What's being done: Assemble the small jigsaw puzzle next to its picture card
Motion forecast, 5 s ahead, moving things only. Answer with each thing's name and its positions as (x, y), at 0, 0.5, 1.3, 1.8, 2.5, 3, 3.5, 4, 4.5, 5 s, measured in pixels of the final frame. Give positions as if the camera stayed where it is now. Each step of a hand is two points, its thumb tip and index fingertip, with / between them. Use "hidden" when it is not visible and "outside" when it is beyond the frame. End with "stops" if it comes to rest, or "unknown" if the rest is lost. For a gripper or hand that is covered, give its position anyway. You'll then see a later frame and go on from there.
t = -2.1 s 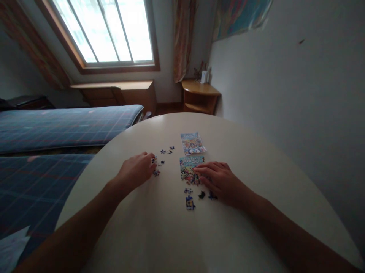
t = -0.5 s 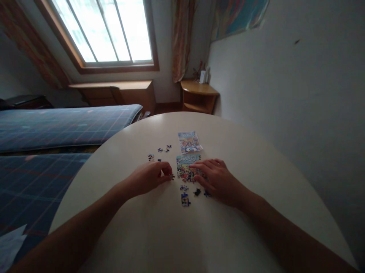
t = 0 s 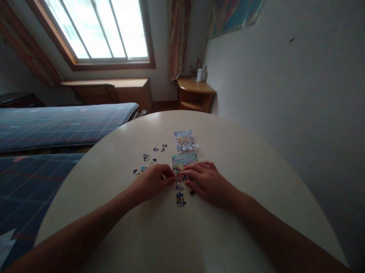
joined pair of dark blue puzzle pieces: (181, 200) (181, 200) (181, 200) (181, 200) (181, 200) (181, 200) (181, 200) (181, 200) (181, 197) (179, 192)
left hand: (175, 179)/(173, 181) (174, 178)/(172, 179) (174, 177)/(173, 163) (174, 177)/(180, 162) stops
right hand: (185, 182)/(180, 175) (185, 187)/(178, 181) (185, 185)/(178, 181) (182, 188)/(181, 185) (182, 186)/(179, 183) (180, 186)/(180, 185) (180, 187)/(180, 189) (185, 189)/(185, 189) (181, 204)/(181, 192) (179, 199)/(178, 188)

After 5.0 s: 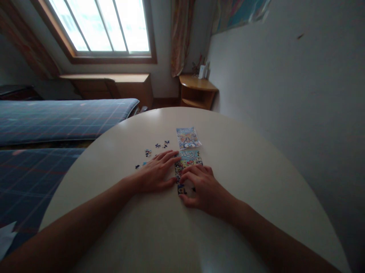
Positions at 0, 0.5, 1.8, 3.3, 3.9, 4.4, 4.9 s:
dark puzzle piece with orange and white patches: (148, 152) (148, 152) (147, 153) (183, 171) (185, 176) (185, 178) (186, 181)
left hand: (175, 179)/(182, 159) (175, 180)/(183, 159) (148, 153)/(148, 153) (181, 173)/(181, 170) (183, 178)/(184, 174) (182, 177)/(187, 176) (182, 179)/(185, 178)
right hand: (181, 195)/(180, 185) (180, 194)/(182, 191) (199, 190)/(199, 190) (187, 181)/(186, 171) (186, 180)/(188, 175) (187, 183)/(191, 176) (188, 187)/(189, 178)

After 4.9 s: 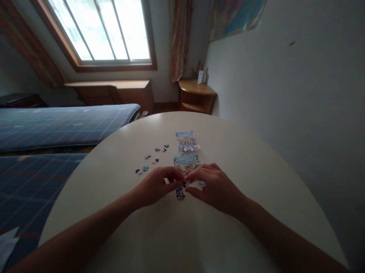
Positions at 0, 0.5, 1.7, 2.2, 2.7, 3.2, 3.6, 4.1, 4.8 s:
black puzzle piece: (192, 192) (192, 192) (192, 192) (192, 192) (192, 192) (192, 192) (192, 193) (193, 199) (195, 201)
dark puzzle piece with orange and white patches: (185, 184) (189, 212) stops
navy and white puzzle piece: (156, 161) (156, 161) (162, 168) stops
turquoise puzzle piece: (145, 168) (145, 168) (145, 168) (145, 168) (145, 168) (146, 169) (147, 171) (157, 173) (187, 182)
left hand: (181, 183)/(184, 182) (153, 161)/(152, 159) (159, 164)/(160, 166) (143, 155)/(144, 155) (141, 169)/(138, 167) (144, 170)/(144, 170) (145, 172)/(147, 170) (156, 172)/(156, 173) (183, 180)/(182, 176)
right hand: (187, 190)/(188, 182) (193, 221)/(190, 207) (192, 192)/(192, 190) (193, 190)/(193, 188) (196, 188)/(195, 187) (196, 187)/(196, 186) (196, 195)/(194, 193) (196, 197)/(195, 196) (187, 192)/(186, 184)

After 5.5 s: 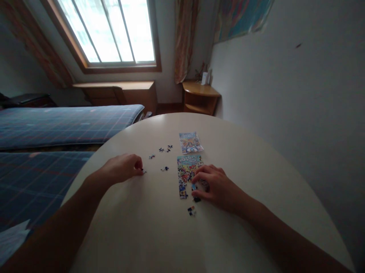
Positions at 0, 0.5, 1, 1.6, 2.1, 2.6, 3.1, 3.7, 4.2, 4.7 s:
dark blue puzzle piece: (143, 171) (147, 176) (174, 171) (188, 183) (189, 183) (191, 184) (190, 186) (190, 188) hidden hidden
left hand: (141, 173)/(139, 171) (145, 176)/(144, 176) (174, 173)/(173, 173) (191, 189)/(188, 181) (187, 192)/(190, 178) (187, 190)/(188, 186) (186, 194)/(189, 188) (189, 196)/(191, 187) (187, 192)/(193, 186) (186, 185)/(195, 186)
right hand: (194, 193)/(192, 184) (194, 194)/(193, 184) (194, 191)/(193, 182) (191, 187)/(190, 184) (192, 185)/(188, 183) (195, 185)/(192, 182) (194, 188)/(190, 178) stops

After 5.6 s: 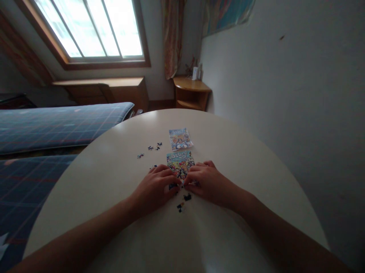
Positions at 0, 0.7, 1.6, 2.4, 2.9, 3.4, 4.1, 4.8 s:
navy and white puzzle piece: (154, 167) (154, 167) (154, 167) (154, 167) (154, 167) (155, 166) (175, 176) (192, 182)
left hand: (178, 187)/(182, 185) (177, 187)/(182, 182) (173, 191)/(178, 176) (145, 151)/(148, 145) (139, 154)/(142, 152) (155, 168)/(153, 163) (172, 177)/(169, 175) (175, 190)/(185, 186)
right hand: (186, 186)/(186, 188) (187, 187)/(187, 187) (179, 189)/(179, 185) (181, 188)/(179, 189) (186, 180)/(183, 180) (187, 177)/(186, 178) (182, 180)/(178, 175) (196, 183)/(192, 184)

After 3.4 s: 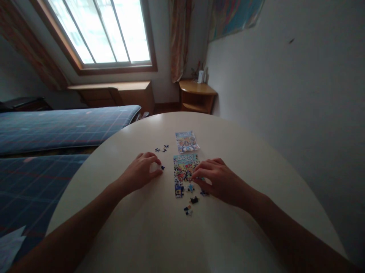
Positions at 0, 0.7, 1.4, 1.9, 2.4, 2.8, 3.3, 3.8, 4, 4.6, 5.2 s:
navy and white puzzle piece: (162, 168) (183, 179) (198, 185) (197, 183) (199, 185) hidden hidden hidden hidden hidden hidden
gray-blue puzzle piece: (148, 158) (148, 158) (148, 158) (148, 158) (148, 158) (148, 158) (148, 158) (149, 158) (149, 158) (165, 162) (188, 178)
left hand: (161, 170)/(160, 165) (179, 180)/(176, 178) (182, 193)/(191, 189) (183, 200)/(192, 195) (183, 203)/(196, 192) (184, 203)/(196, 194) (185, 205)/(197, 193) (150, 156)/(150, 154) (147, 157)/(147, 157) (164, 163)/(165, 164) (185, 178)/(184, 178)
right hand: (194, 181)/(192, 182) (188, 184)/(185, 178) (202, 187)/(199, 188) (198, 187)/(199, 188) (200, 186)/(201, 187) (200, 187)/(202, 189) (198, 185)/(201, 188) (198, 183)/(202, 186) (199, 178)/(202, 182) (195, 176)/(197, 181) (190, 177)/(190, 179)

